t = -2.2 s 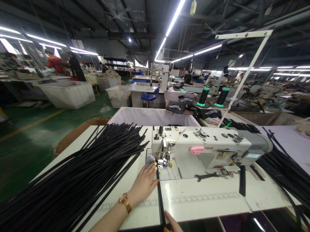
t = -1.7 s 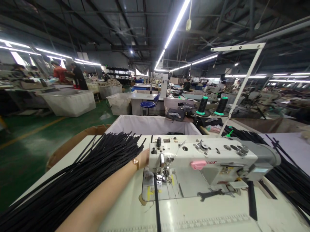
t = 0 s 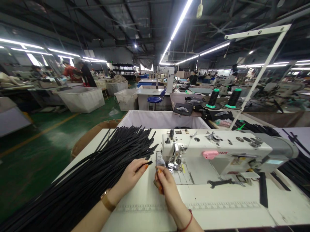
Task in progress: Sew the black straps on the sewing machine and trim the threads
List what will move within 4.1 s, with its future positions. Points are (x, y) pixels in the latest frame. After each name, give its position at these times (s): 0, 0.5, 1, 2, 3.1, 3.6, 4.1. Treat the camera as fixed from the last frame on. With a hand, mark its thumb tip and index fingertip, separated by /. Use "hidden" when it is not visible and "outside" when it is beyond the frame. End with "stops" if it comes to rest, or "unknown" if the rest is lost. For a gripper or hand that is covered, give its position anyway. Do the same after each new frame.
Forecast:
black strap: (148, 164) (131, 204) outside (136, 229) outside outside outside
small thread snips: (158, 179) (150, 205) outside outside outside outside outside
left hand: (146, 167)/(149, 164) (128, 206)/(135, 203) outside outside outside outside outside
right hand: (158, 170)/(157, 169) (154, 212)/(146, 198) outside/(140, 228) outside/(139, 230) outside outside outside

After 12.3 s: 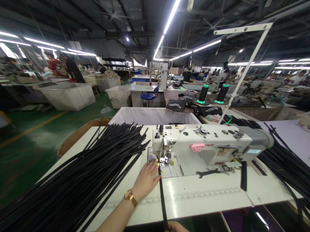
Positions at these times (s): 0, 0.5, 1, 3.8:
black strap: (162, 195) (161, 188) (160, 173) (156, 160)
left hand: (160, 176)/(161, 165) (159, 176)/(161, 165) (159, 176)/(161, 165) (151, 163)/(154, 163)

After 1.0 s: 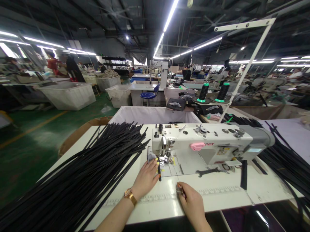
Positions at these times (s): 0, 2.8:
black strap: (159, 172) (156, 160)
left hand: (159, 175)/(161, 164) (151, 162)/(153, 162)

